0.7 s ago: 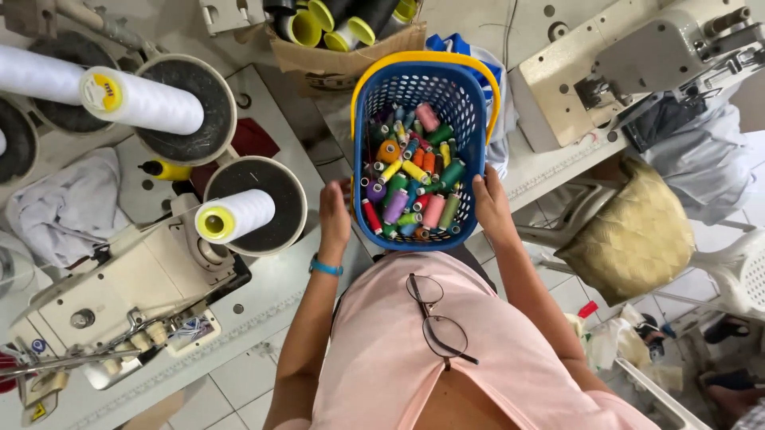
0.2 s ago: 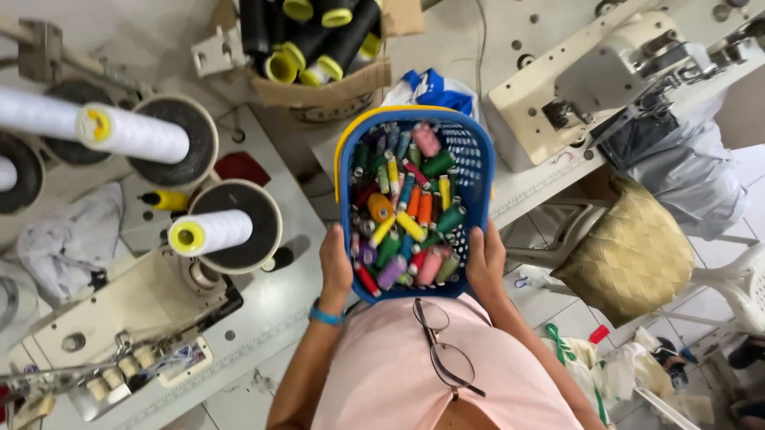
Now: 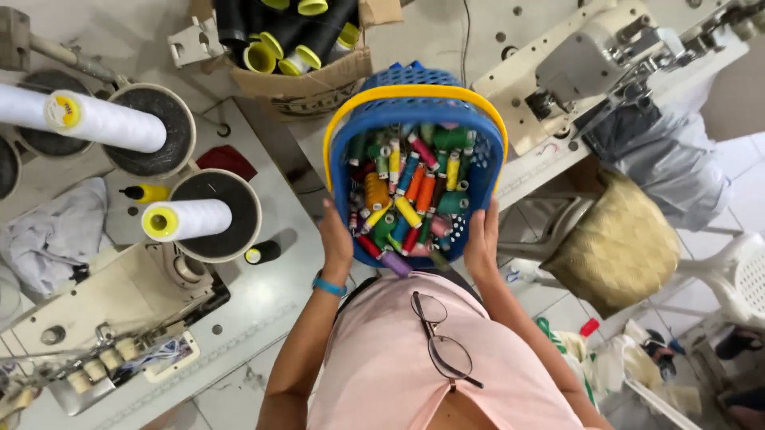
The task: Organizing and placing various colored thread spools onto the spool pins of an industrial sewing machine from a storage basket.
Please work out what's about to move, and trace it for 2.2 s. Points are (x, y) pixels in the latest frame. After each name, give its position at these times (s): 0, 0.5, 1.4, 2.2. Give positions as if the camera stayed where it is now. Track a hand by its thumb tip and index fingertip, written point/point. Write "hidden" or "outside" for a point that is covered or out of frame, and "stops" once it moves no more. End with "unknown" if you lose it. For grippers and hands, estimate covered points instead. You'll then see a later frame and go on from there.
blue plastic basket of thread spools with yellow handle: (414, 177) (435, 179) (448, 154) (451, 162)
left hand: (330, 197)/(338, 185) (356, 226)/(361, 218) (372, 236)/(388, 241) (363, 242)/(383, 235)
right hand: (480, 209)/(484, 189) (513, 195)/(509, 184) (540, 191)/(510, 196) (542, 179)/(520, 171)

